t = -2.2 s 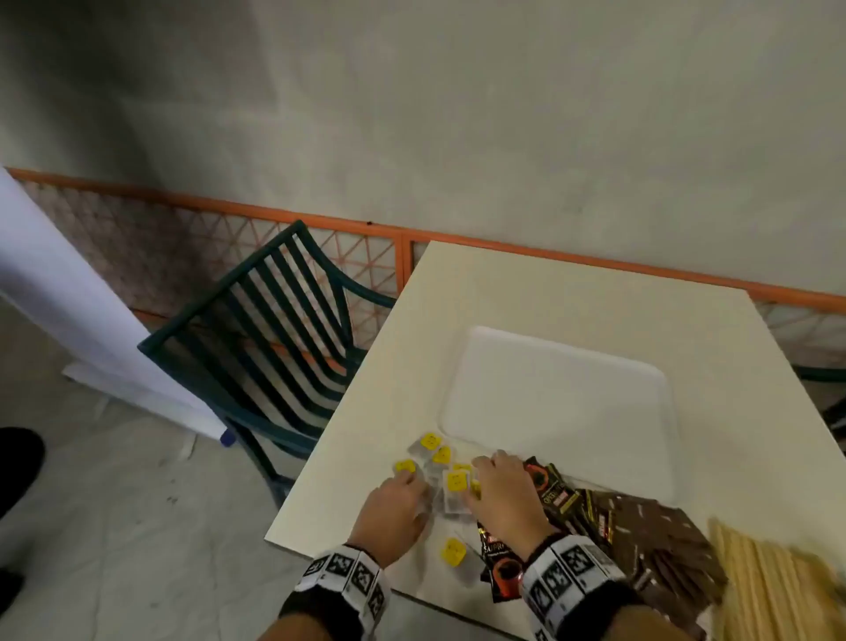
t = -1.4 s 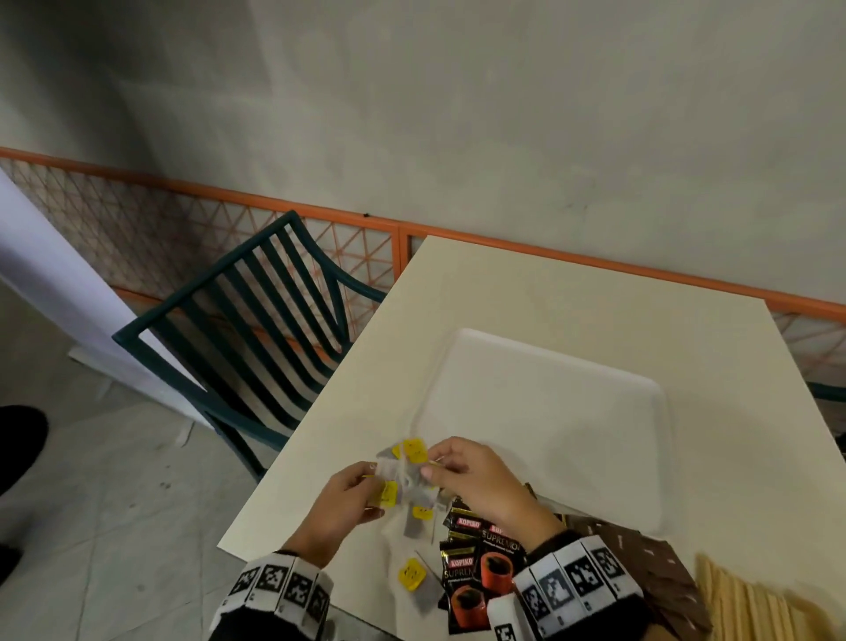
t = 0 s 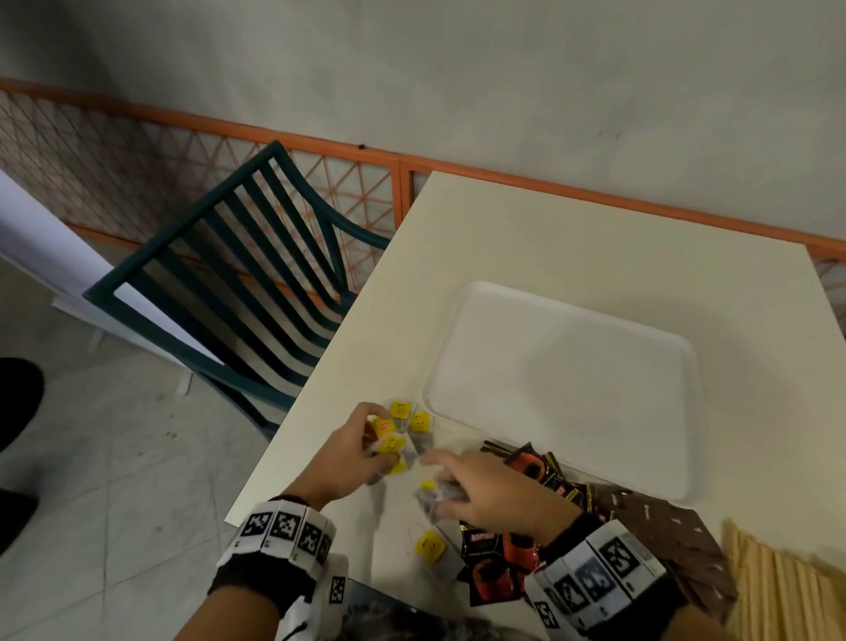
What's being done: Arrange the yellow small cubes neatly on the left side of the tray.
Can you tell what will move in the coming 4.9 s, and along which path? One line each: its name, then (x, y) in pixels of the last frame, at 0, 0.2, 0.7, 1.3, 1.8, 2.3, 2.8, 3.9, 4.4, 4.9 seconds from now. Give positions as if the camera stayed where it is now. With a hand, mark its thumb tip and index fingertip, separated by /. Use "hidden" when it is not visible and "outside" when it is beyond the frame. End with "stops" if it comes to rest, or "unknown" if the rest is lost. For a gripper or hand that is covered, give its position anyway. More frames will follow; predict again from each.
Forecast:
bunch of yellow-tagged tea bags: (395, 436) (410, 437) (426, 435) (414, 453) (417, 468) (449, 434) (423, 383) (413, 346) (427, 332) (437, 334)
yellow-tagged tea bag: hidden hidden hidden hidden hidden hidden (506, 399) (478, 324) (481, 301) (481, 289)
left hand: (392, 455)/(392, 422) (408, 452)/(408, 403) (433, 451)/(423, 423) (419, 475)/(422, 450) (431, 459)/(436, 432) (467, 420)/(478, 416) (438, 377)/(449, 358) (423, 341)/(430, 331) (441, 322)/(444, 319) (454, 334)/(455, 319)
right hand: (424, 509)/(413, 458) (444, 544)/(426, 516) (442, 543)/(422, 511) (425, 539)/(419, 500) (455, 451)/(463, 417) (460, 427)/(458, 389) (501, 378)/(490, 378) (500, 350)/(486, 339) (491, 332)/(475, 304) (484, 323)/(470, 296)

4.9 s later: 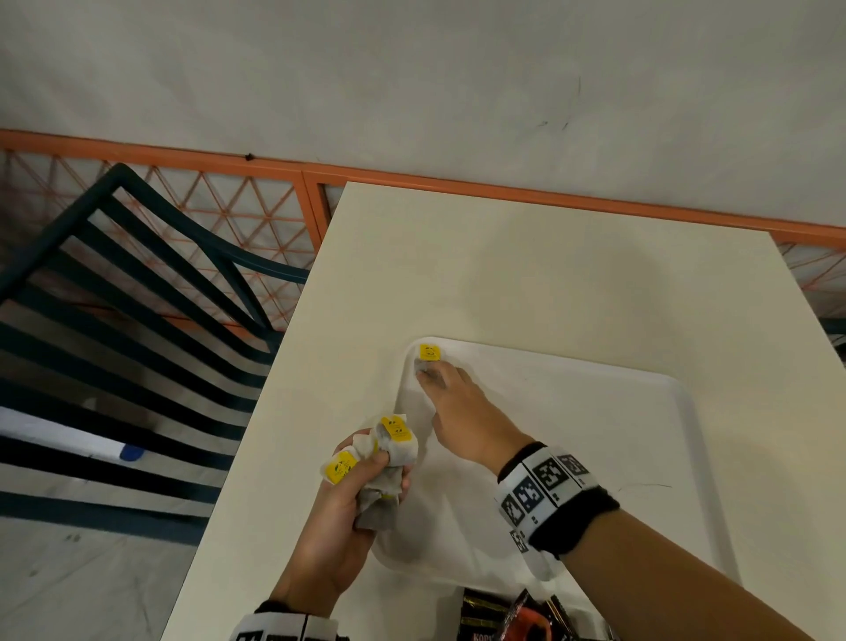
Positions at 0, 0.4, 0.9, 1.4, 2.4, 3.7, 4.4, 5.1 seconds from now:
bunch of yellow-tagged tea bags: (375, 468) (367, 462) (359, 469) (367, 470) (342, 481) (359, 464) (365, 468) (383, 476)
yellow-tagged tea bag: hidden (390, 428) (447, 381) (456, 368) stops
yellow-tagged tea bag: hidden hidden hidden hidden hidden (409, 468) (447, 410) (446, 415)
left hand: (400, 466)/(398, 436) (389, 443)/(393, 434) (388, 455)/(378, 430) (388, 456)/(384, 428) (349, 449)/(359, 439) (365, 452)/(378, 426) (372, 461)/(377, 435) (390, 463)/(404, 437)
right hand: (438, 406)/(415, 368) (401, 427)/(397, 427) (451, 384)/(458, 381) (461, 368)/(477, 365) (422, 418)/(426, 408) (416, 459)/(423, 455) (453, 408)/(479, 380) (411, 465)/(420, 464)

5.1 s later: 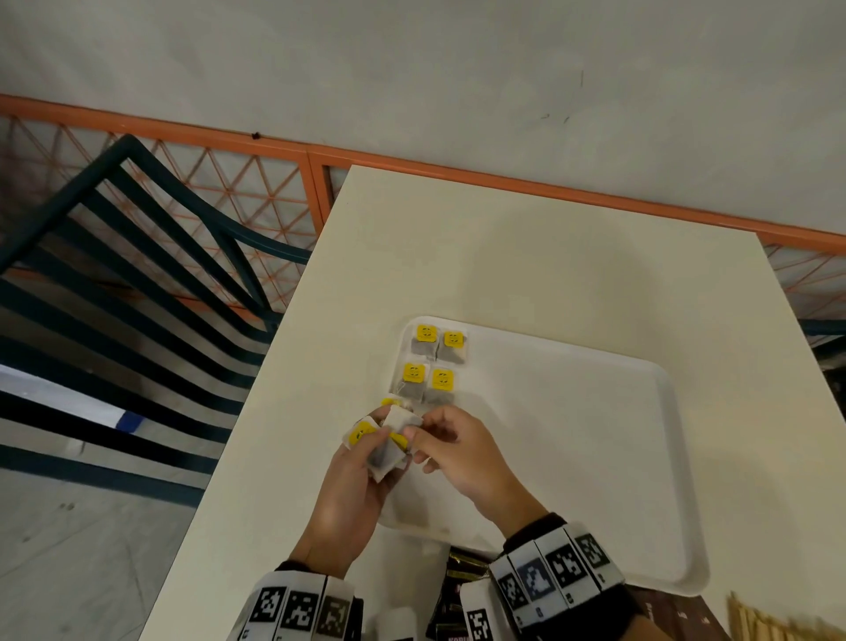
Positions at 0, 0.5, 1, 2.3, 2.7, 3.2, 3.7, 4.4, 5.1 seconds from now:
bunch of yellow-tagged tea bags: (379, 439) (364, 451) (326, 453) (372, 467) (380, 476) (357, 467) (360, 464) (361, 462) (366, 500)
yellow-tagged tea bag: (399, 431) (407, 465) (423, 440) (402, 418) stops
yellow-tagged tea bag: hidden hidden hidden (397, 432) (418, 445) (436, 431) (430, 424) stops
yellow-tagged tea bag: hidden hidden hidden hidden hidden hidden hidden (420, 458) (415, 483)
left hand: (386, 427)/(400, 404) (371, 439)/(383, 420) (337, 440)/(346, 419) (378, 458)/(394, 430) (398, 471)/(415, 442) (363, 449)/(382, 436) (360, 444)/(380, 427) (360, 449)/(374, 429) (407, 474)/(402, 472)
right hand: (405, 430)/(414, 430) (416, 462)/(415, 450) (445, 458)/(430, 425) (407, 446)/(404, 443) (416, 448)/(417, 446) (433, 428)/(453, 426) (430, 419)/(443, 429) (418, 461)/(419, 454) (413, 476)/(414, 469)

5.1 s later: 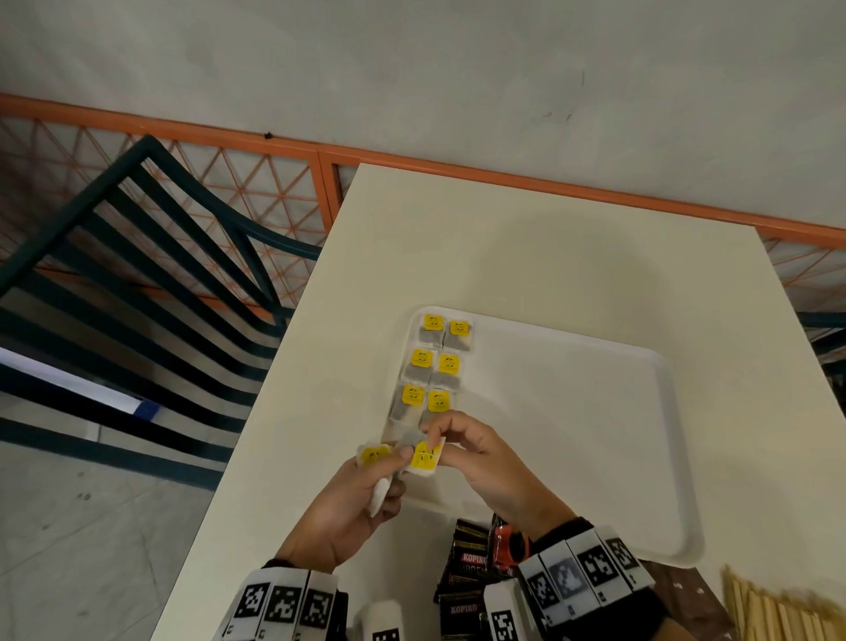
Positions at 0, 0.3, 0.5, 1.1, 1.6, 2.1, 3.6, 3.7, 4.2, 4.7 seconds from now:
bunch of yellow-tagged tea bags: (378, 472) (363, 456) (353, 467) (349, 461) (371, 452) (374, 455) hidden hidden hidden hidden
yellow-tagged tea bag: (424, 456) (403, 434) (419, 416) (404, 435) stops
yellow-tagged tea bag: hidden hidden hidden hidden hidden hidden (399, 460) (404, 460) (418, 447) (413, 472)
left hand: (417, 448)/(412, 447) (391, 438)/(401, 426) (372, 438)/(380, 437) (357, 457)/(357, 437) (377, 455)/(365, 430) (371, 426)/(401, 438) (397, 461)/(400, 446) (402, 458)/(402, 446) (430, 477)/(430, 460) (381, 504)/(391, 502)
right hand: (422, 450)/(424, 443) (392, 451)/(394, 432) (412, 420)/(413, 416) (401, 439)/(422, 422) (405, 412)/(417, 435) (432, 438)/(432, 433) (441, 439)/(455, 439) (444, 434)/(455, 436) (406, 452)/(413, 441) (415, 469)/(425, 459)

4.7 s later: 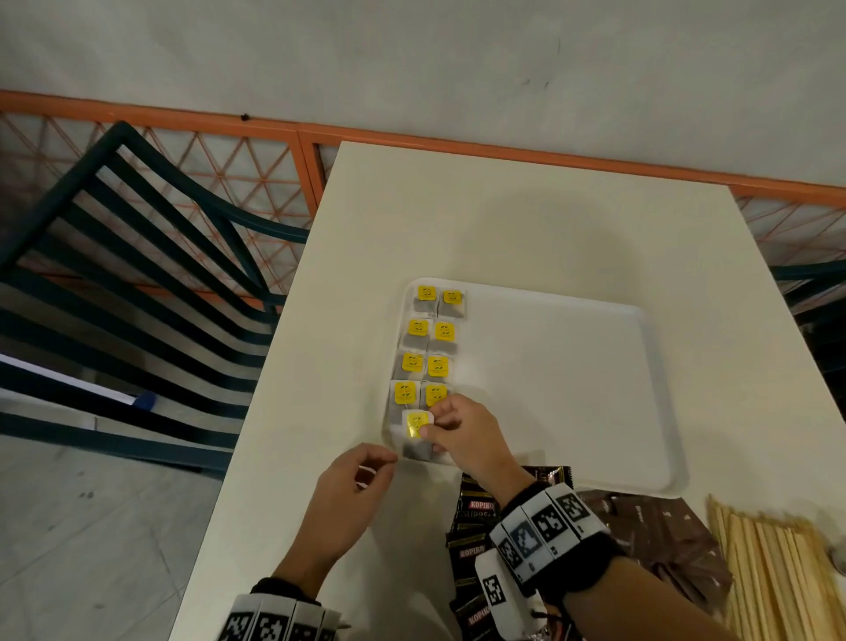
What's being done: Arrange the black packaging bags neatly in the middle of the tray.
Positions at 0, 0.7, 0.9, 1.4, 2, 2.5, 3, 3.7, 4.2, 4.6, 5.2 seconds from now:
bunch of black coffee sachets: (477, 522) (477, 522) (510, 551) (517, 541) (490, 566) (490, 531) (489, 448) (454, 473) (428, 479) (427, 480) (416, 436)
left hand: (390, 462)/(399, 459) (453, 549)/(435, 516) (486, 591)/(454, 501) (498, 565)/(483, 466) (465, 531)/(465, 497) (497, 490)/(485, 464) (534, 531)/(478, 429) (482, 483)/(485, 462) (445, 478)/(444, 457) (451, 477)/(441, 455) (430, 431)/(451, 421)
right hand: (420, 429)/(429, 419) (481, 434)/(485, 432) (540, 486)/(545, 471) (540, 494)/(542, 474) (551, 542)/(539, 531) (485, 521)/(476, 485) (501, 441)/(501, 405) (461, 512)/(445, 454) outside/(497, 566) (502, 557)/(502, 534) (460, 456)/(466, 441)

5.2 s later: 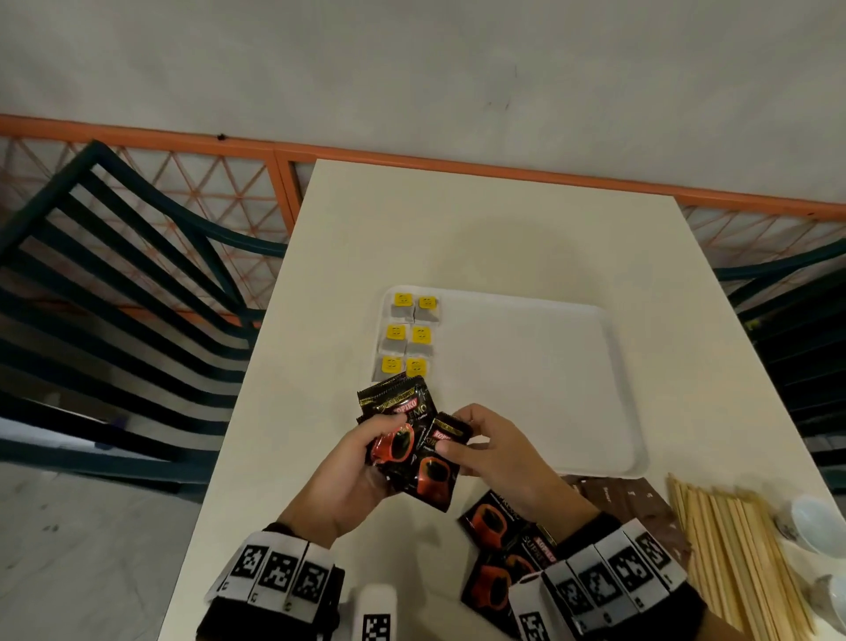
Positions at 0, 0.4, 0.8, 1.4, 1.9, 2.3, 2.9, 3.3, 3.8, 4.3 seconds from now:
bunch of black coffee sachets: (397, 428) (395, 431) (415, 410) (381, 378) (363, 371) (379, 362) (395, 351) (407, 346) (414, 358) (416, 359)
black coffee sachet: (439, 461) (457, 461) (439, 402) (470, 340) (457, 298) stops
black coffee sachet: hidden hidden hidden hidden hidden hidden (414, 361) (445, 346) (499, 303) (488, 305)
left hand: (409, 421)/(429, 413) (404, 424)/(416, 404) (434, 419)/(429, 382) (408, 377)/(397, 363) (380, 371)/(371, 356) (397, 367)/(390, 349) (414, 352)/(409, 337) (427, 353)/(424, 336) (424, 363)/(417, 344) (424, 364)/(415, 347)
right hand: (438, 445)/(444, 431) (452, 444)/(455, 426) (439, 388)/(456, 354) (484, 360)/(479, 351) (469, 310)/(485, 301) (468, 309)/(484, 299) (430, 346)/(440, 348) (454, 348)/(461, 338) (507, 307)/(513, 305) (499, 305)/(505, 301)

